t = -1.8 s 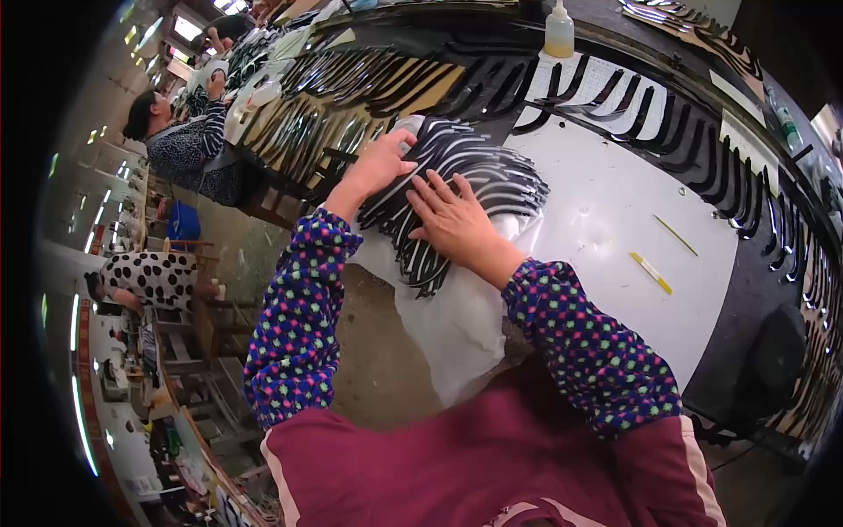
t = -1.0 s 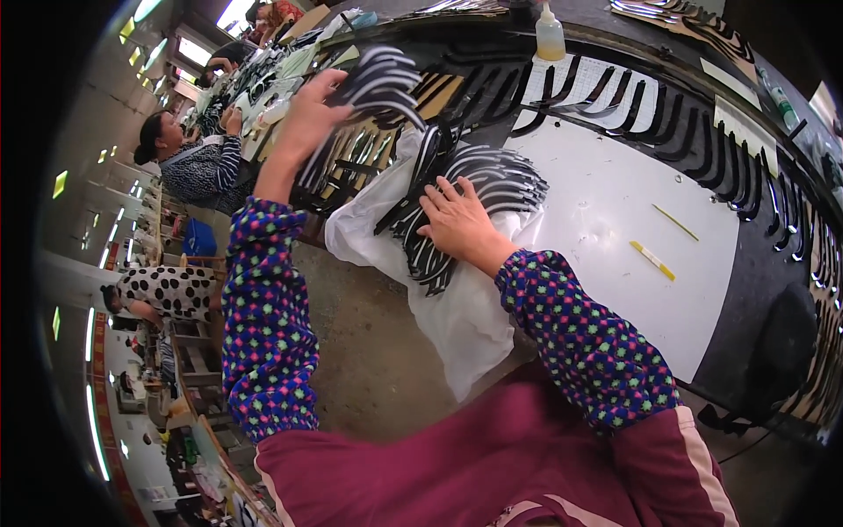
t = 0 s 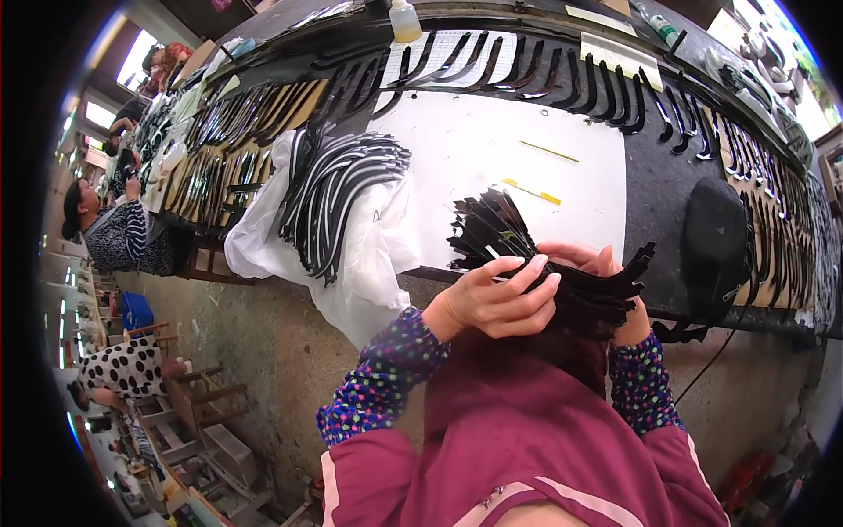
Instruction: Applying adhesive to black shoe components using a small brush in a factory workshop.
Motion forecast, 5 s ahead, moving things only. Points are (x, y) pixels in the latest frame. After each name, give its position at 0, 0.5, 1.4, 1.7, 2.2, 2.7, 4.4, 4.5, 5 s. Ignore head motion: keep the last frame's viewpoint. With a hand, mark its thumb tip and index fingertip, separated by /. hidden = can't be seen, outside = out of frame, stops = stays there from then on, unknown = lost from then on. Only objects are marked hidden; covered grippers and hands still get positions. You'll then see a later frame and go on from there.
bundle of black curved shoe strips: (551, 273) (547, 255) (554, 249) (544, 251) (546, 252) (548, 253) (561, 248) (556, 249) (549, 248)
thin yellow brush stick: (548, 152) (548, 152) (542, 152) (549, 151) (535, 201) (542, 208) hidden hidden (567, 238)
left hand: (541, 299)/(543, 301) (541, 285)/(533, 273) (524, 248)/(532, 235) (510, 255)/(516, 241) (518, 250)/(523, 232) (520, 242)/(522, 237) (530, 248)/(539, 245) (521, 249)/(529, 246) (516, 236)/(517, 208)
right hand: (614, 238)/(541, 246) (601, 207)/(533, 223) (553, 161)/(547, 147) (564, 166)/(556, 155) (547, 210)/(549, 200) (554, 217)/(548, 204) (571, 221)/(577, 205) (571, 223)/(575, 206) (573, 240)/(563, 209)

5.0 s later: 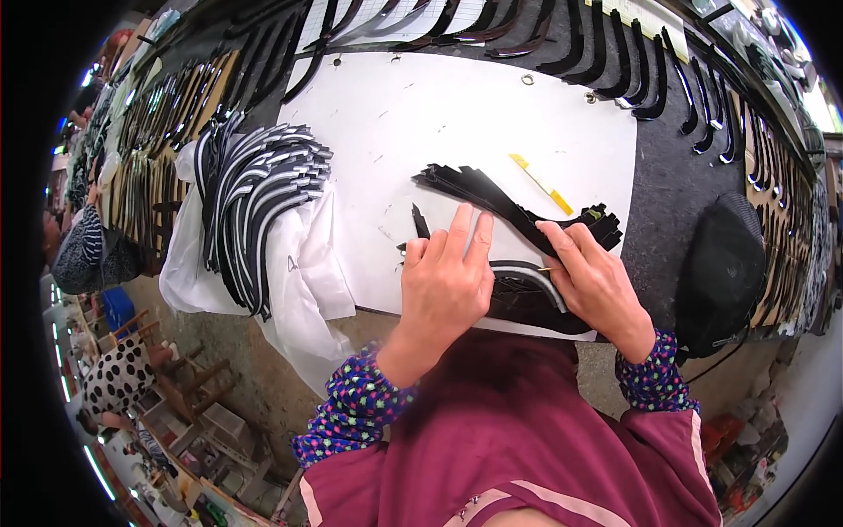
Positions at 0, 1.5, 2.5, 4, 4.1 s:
bundle of black curved shoe strips: (520, 274) (508, 259) (496, 250) (481, 248) (481, 248)
thin yellow brush stick: (545, 270) (555, 194) hidden (496, 184) (495, 186)
flat yellow and clear stencil strip: (541, 183) (521, 175) (480, 139) (448, 124) (449, 125)
left hand: (480, 252)/(482, 219) (455, 220)/(474, 194) (468, 214)/(486, 173) (461, 216)/(462, 175) (456, 214)/(460, 174)
right hand: (552, 261)/(544, 225) (555, 207)/(561, 198) (522, 191)/(523, 167) (500, 190)/(493, 158) (500, 191)/(493, 158)

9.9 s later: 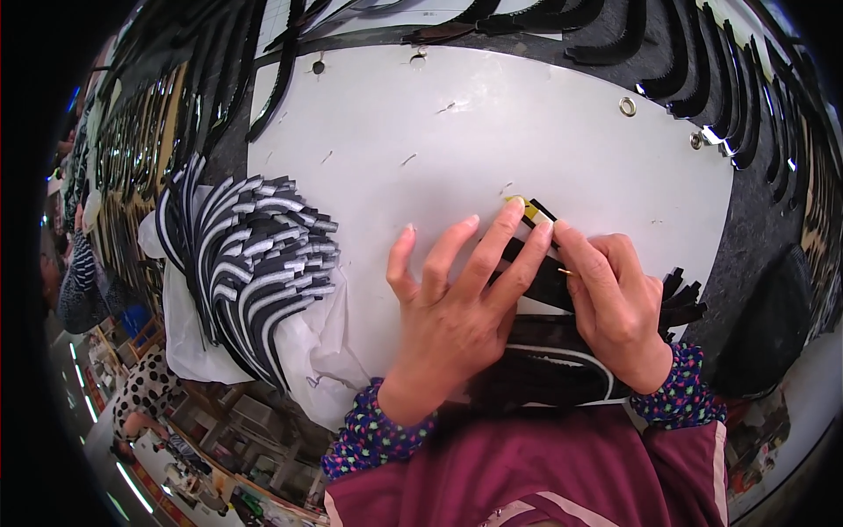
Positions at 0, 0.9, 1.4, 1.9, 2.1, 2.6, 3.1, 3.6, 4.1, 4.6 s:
thin yellow brush stick: (566, 273) (618, 187) (602, 213) (604, 207) (606, 208) (581, 234) (586, 229) (617, 247) (587, 266) (590, 267)
flat yellow and clear stencil strip: (544, 224) (565, 228) (550, 206) (549, 204) (546, 206) (551, 214) (552, 208) (569, 228) (543, 246) (544, 244)
left hand: (501, 273)/(538, 230) (503, 266)/(543, 220) (507, 268)/(543, 226) (510, 270)/(543, 230) (515, 270)/(538, 227) (509, 262)/(537, 219) (488, 282)/(495, 255) (503, 239)/(485, 230) (475, 237)/(479, 220) (445, 289)/(451, 246)
right hand: (573, 261)/(562, 220) (606, 182)/(560, 174) (552, 199)/(552, 204) (554, 196)/(554, 202) (557, 196)/(554, 204) (554, 228)/(561, 201) (569, 219)/(566, 202) (580, 237)/(592, 223) (554, 256)/(565, 242) (557, 258)/(569, 246)

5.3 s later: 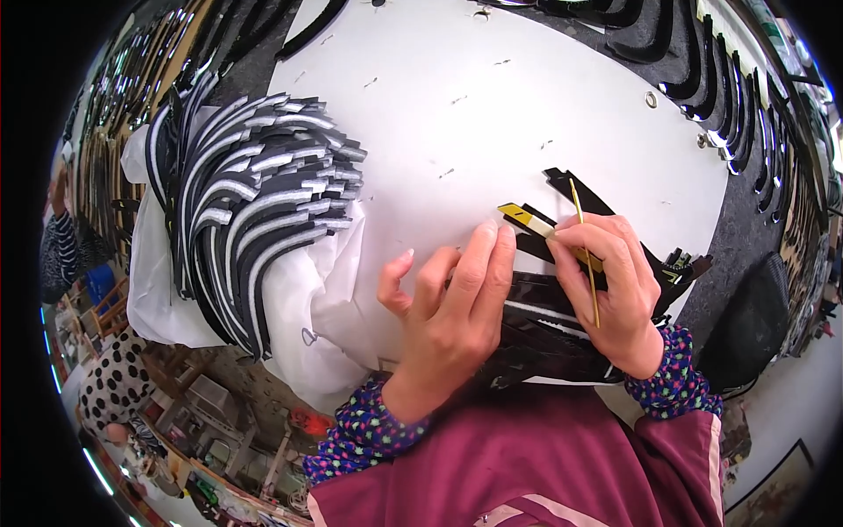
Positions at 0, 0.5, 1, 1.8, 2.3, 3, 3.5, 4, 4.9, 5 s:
thin yellow brush stick: (586, 253) (585, 255) (584, 255) (581, 269) (581, 269) (600, 231) (595, 236) (595, 238) (576, 234) (577, 233)
left hand: (480, 273)/(499, 232) (489, 273)/(505, 242) (492, 273)/(506, 246) (485, 268)/(510, 239) (480, 268)/(523, 232) (487, 270)/(527, 224) (497, 275)/(527, 233) (500, 278)/(525, 239) (489, 256)/(512, 215) (488, 260)/(511, 219)
right hand: (557, 240)/(568, 227) (557, 241)/(565, 229) (558, 243)/(565, 230) (563, 259)/(568, 246) (563, 261)/(567, 244) (584, 221)/(553, 223) (562, 227)/(544, 230) (554, 226)/(544, 228) (554, 229)/(557, 214) (554, 230)/(556, 214)

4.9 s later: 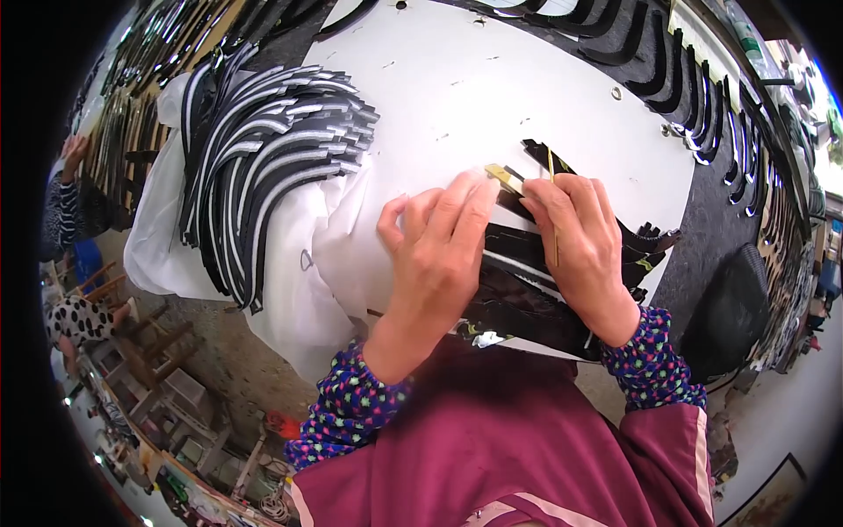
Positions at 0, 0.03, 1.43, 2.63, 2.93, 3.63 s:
flat yellow and clear stencil strip: (516, 186) (516, 184) (522, 214) stops
left hand: (475, 223)/(496, 183) (473, 226)/(496, 187) (469, 246)/(494, 215) (486, 256)/(494, 236) (486, 255)/(496, 237) (476, 254)/(504, 222)
right hand: (534, 202)/(536, 184) (533, 202)/(535, 184) (546, 245)/(540, 213) stops

